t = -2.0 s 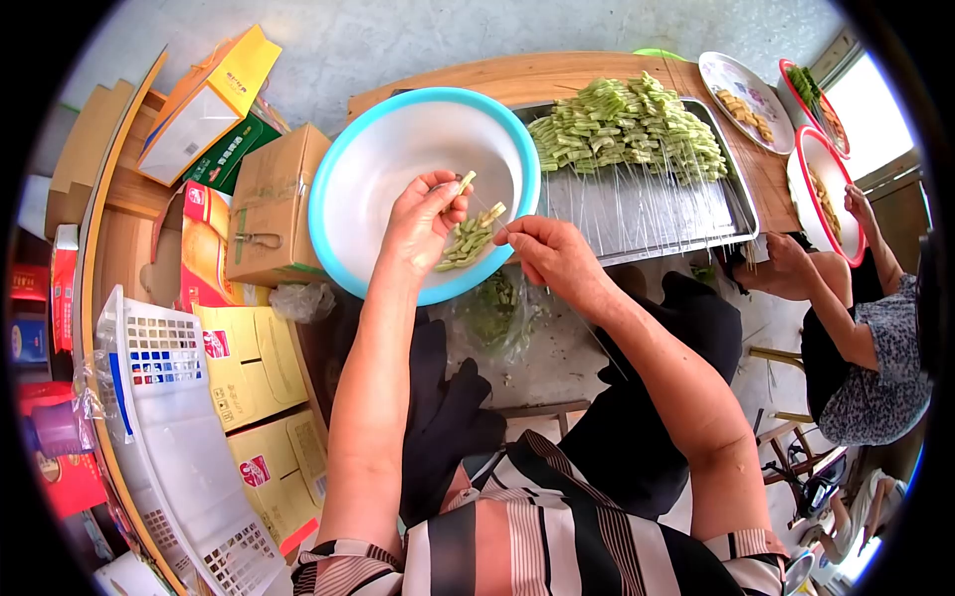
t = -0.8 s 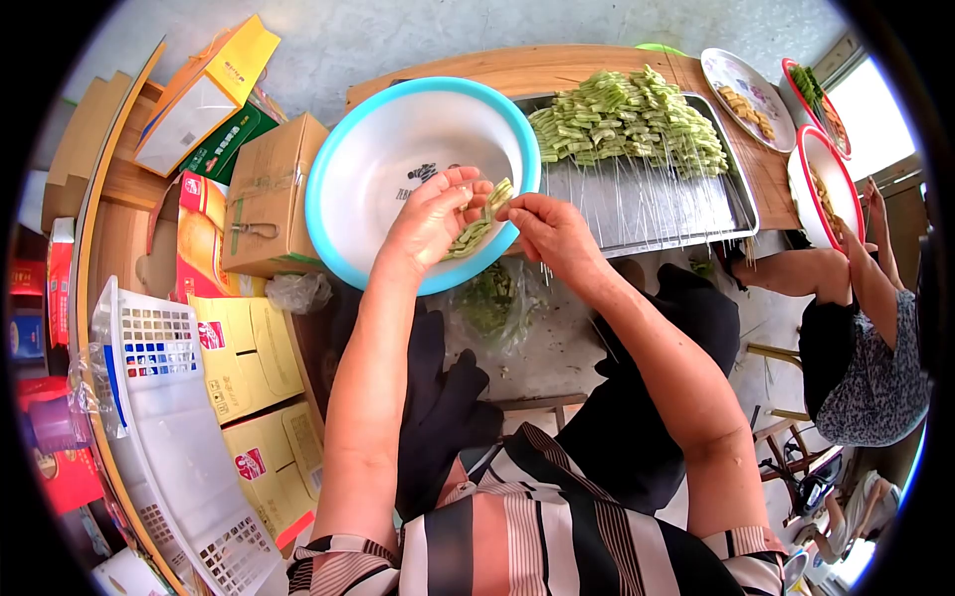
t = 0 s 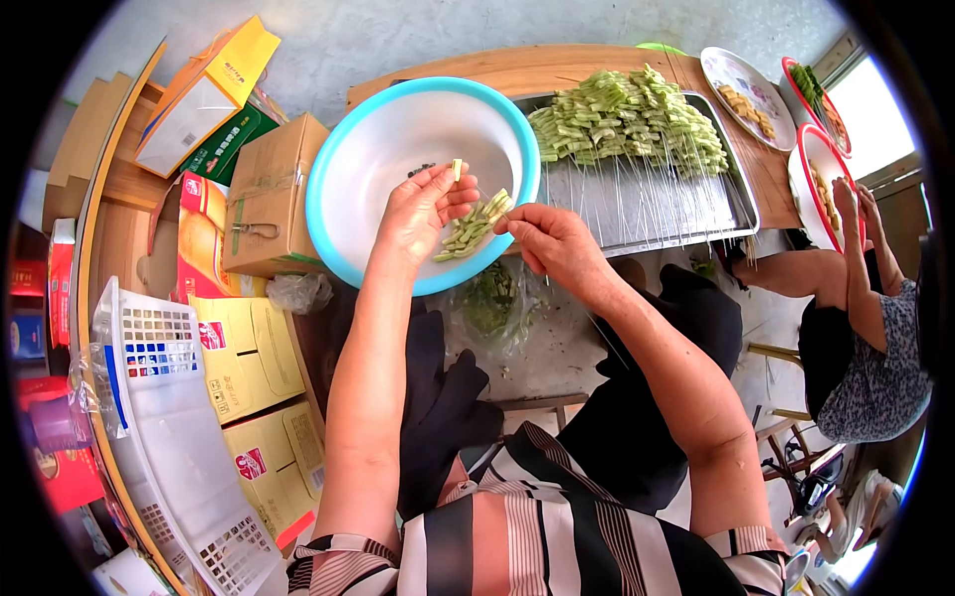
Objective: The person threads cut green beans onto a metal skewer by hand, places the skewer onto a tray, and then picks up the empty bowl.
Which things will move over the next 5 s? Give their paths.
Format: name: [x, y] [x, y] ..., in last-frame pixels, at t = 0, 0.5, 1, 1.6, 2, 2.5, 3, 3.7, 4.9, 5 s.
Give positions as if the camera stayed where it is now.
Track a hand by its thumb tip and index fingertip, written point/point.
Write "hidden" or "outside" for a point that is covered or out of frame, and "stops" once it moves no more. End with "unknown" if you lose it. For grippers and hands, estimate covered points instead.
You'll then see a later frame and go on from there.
metal skewer with green bean pieces: [498, 210] [499, 209] [498, 212] [497, 198] [500, 202] [523, 170] [522, 174] [526, 176] [492, 205] [493, 206]
handful of cut green beans: [457, 170] [463, 171] [462, 172] [487, 185] [492, 188] hidden hidden hidden hidden hidden
handful of cut green beans: hidden hidden hidden hidden hidden hidden [477, 219] [447, 192] [442, 164] [444, 163]
left hand: [451, 169]/[462, 170] [454, 171]/[468, 169] [454, 175]/[467, 172] [479, 187]/[489, 183] [486, 188]/[495, 184] [458, 207]/[457, 204] [480, 237]/[485, 220] [452, 180]/[456, 187] [433, 167]/[426, 162] [433, 167]/[427, 162]
right hand: [510, 228]/[500, 234] [511, 228]/[502, 235] [511, 230]/[501, 236] [509, 215]/[501, 223] [511, 218]/[503, 224] [538, 192]/[524, 200] [539, 196]/[525, 204] [541, 196]/[527, 205] [510, 223]/[500, 232] [511, 223]/[502, 232]

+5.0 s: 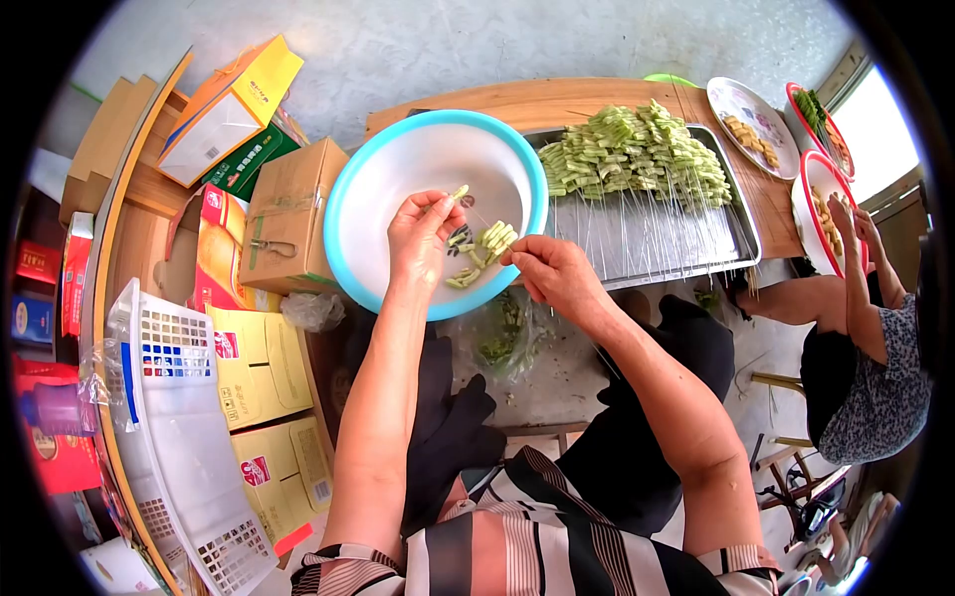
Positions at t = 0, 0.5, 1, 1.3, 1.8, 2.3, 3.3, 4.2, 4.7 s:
handful of cut green beans: [457, 197] [456, 197] [455, 197] [455, 200] [469, 209] [449, 206] [460, 196] [483, 221] [463, 213]
left hand: [447, 200]/[441, 195] [448, 201]/[442, 196] [452, 201]/[446, 196] [455, 201]/[450, 197] [472, 211]/[471, 203] [444, 198]/[452, 194] [457, 201]/[449, 198] [480, 225]/[482, 216] [462, 212]/[467, 198]

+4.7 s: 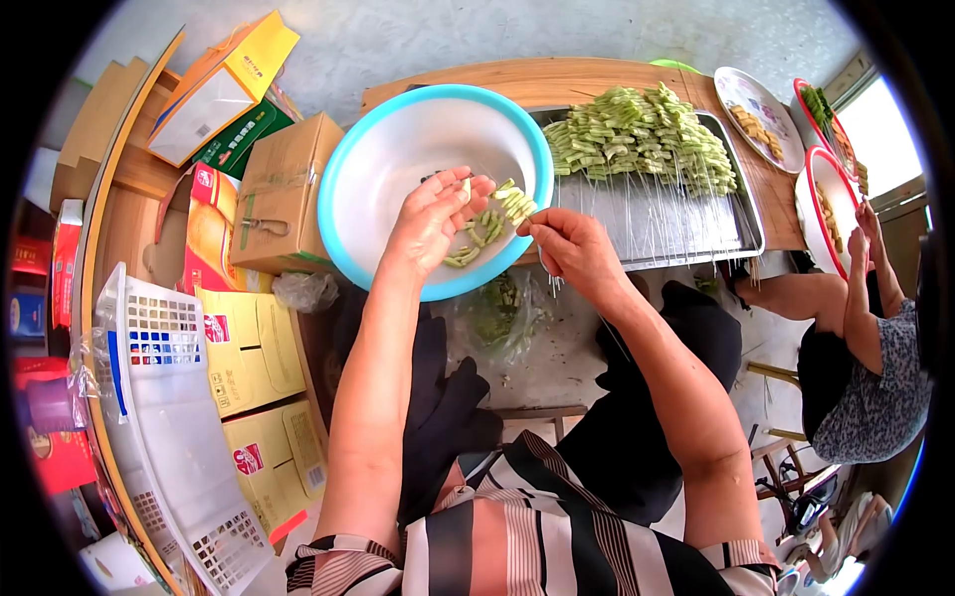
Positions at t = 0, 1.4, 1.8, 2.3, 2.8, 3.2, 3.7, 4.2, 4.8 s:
metal skewer with green bean pieces: [518, 209] [505, 224] [502, 215] [504, 204] [494, 199] [496, 201] [491, 199] [474, 199] [494, 173]
handful of cut green beans: [466, 189] [462, 181] [480, 188] [479, 177] [468, 170] [478, 176] [466, 171] hidden hidden
left hand: [464, 188]/[469, 173] [452, 179]/[465, 182] [471, 187]/[479, 189] [489, 187]/[489, 171] [472, 176]/[475, 165] [474, 175]/[482, 171] [486, 175]/[476, 164] [444, 169]/[454, 172] [443, 172]/[452, 172]
right hand: [535, 229]/[524, 235] [526, 247]/[518, 249] [525, 234]/[516, 239] [522, 226]/[510, 230] [521, 229]/[511, 232] [523, 235]/[518, 233] [507, 225]/[495, 226] [481, 230]/[478, 237] [504, 203]/[497, 214]

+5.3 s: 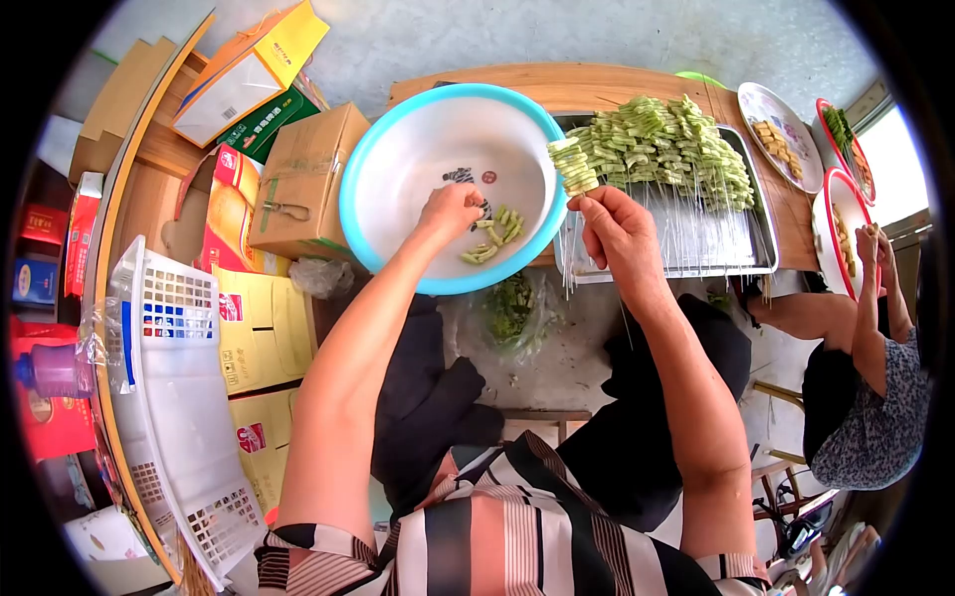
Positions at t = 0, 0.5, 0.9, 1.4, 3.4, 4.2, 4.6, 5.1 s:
metal skewer with green bean pieces: [575, 170] [586, 172] [582, 171] [585, 175] [521, 217] [522, 220] [520, 221] [527, 207]
handful of cut green beans: hidden [510, 218] [517, 219] [484, 197] [462, 180] [458, 187] [460, 190] [473, 196]
left hand: [479, 214]/[479, 201] [513, 235]/[510, 211] [510, 223]/[513, 212] [486, 177]/[497, 182] [457, 163]/[471, 166] [462, 168]/[474, 169] [469, 173]/[478, 175] [481, 183]/[498, 175]
right hand: [586, 199]/[573, 212] [598, 205]/[585, 216] [594, 204]/[582, 215] [596, 207]/[583, 218] [541, 241]/[537, 253] [541, 246]/[538, 255] [542, 251]/[539, 257] [545, 233]/[539, 240]

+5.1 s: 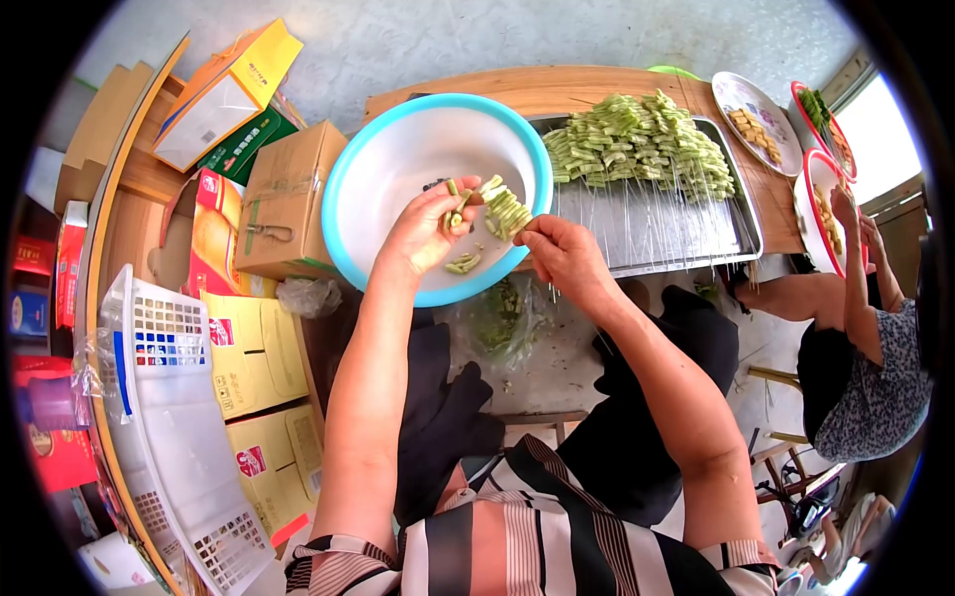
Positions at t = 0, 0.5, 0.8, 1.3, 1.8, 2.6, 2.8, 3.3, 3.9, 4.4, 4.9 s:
handful of cut green beans: [454, 206] [452, 203] [450, 204] [451, 197] [455, 191] [458, 183] [459, 182] [459, 179] [460, 182] [466, 188] [445, 209]
left hand: [461, 193]/[477, 184] [453, 184]/[468, 180] [456, 185]/[468, 183] [458, 184]/[465, 184] [460, 185]/[463, 181] [456, 187]/[459, 179] [454, 190]/[459, 180] [455, 185]/[460, 179] [458, 187]/[459, 177] [469, 194]/[471, 187] [452, 189]/[460, 175]

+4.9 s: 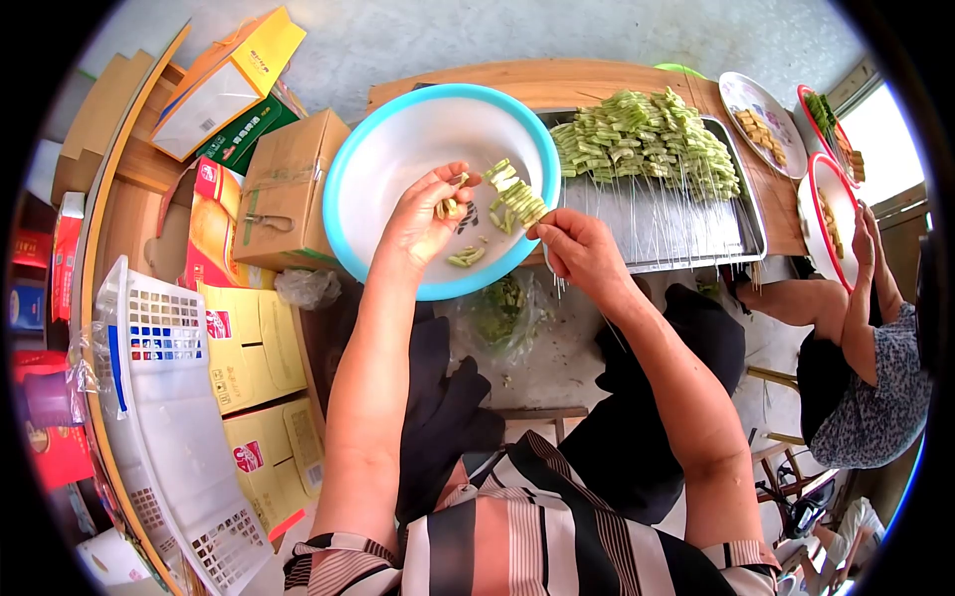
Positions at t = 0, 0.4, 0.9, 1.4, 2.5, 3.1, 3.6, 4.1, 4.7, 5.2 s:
metal skewer with green bean pieces: [519, 198] [506, 210] [503, 215] [500, 218] [501, 217] [500, 218] [499, 219] [514, 201] [513, 202] [508, 207]
handful of cut green beans: [451, 201] [450, 188] [448, 195] [447, 193] [446, 193] [442, 200] [442, 214] [435, 209] [435, 199] [458, 177]
left hand: [458, 181]/[467, 167] [451, 168]/[460, 164] [454, 170]/[464, 165] [454, 170]/[465, 166] [454, 173]/[461, 162] [455, 177]/[461, 165] [458, 186]/[468, 169] [429, 177]/[445, 181] [437, 190]/[436, 174] [453, 183]/[460, 164]
right hand: [541, 231]/[533, 242] [532, 241]/[526, 254] [533, 246]/[527, 258] [531, 250]/[525, 260] [531, 248]/[526, 260] [531, 249]/[526, 260] [531, 249]/[526, 261] [541, 236]/[534, 245] stops

